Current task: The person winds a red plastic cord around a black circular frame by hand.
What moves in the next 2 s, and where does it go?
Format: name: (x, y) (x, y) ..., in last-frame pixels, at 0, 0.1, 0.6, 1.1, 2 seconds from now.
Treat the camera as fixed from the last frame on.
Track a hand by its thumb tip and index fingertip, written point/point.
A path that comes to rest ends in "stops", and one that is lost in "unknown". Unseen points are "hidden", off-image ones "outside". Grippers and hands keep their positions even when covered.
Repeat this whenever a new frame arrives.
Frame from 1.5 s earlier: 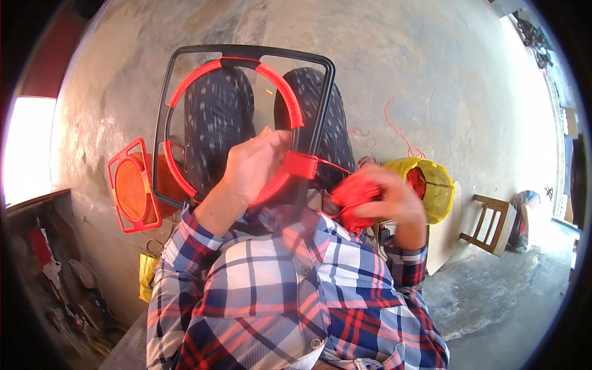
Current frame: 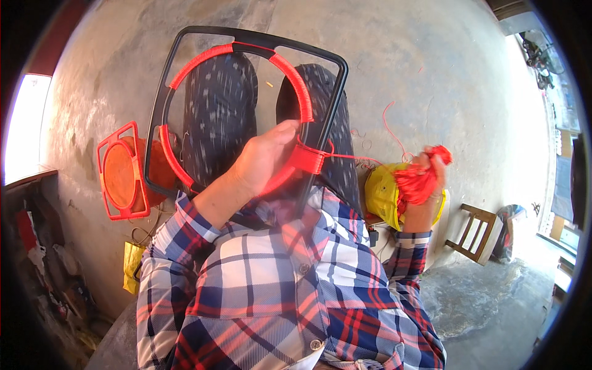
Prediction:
bundle of red plastic cord: (421, 176) (388, 173) (365, 188) (381, 148) (317, 131)
left hand: (290, 126)/(313, 127) (291, 133)/(315, 132) (290, 142)/(299, 146) (287, 138)/(303, 139) (292, 147)/(307, 135)
right hand: (435, 159)/(426, 152) (387, 162)/(377, 150) (355, 178)/(358, 183) (377, 136)/(377, 129) (343, 156)/(344, 146)

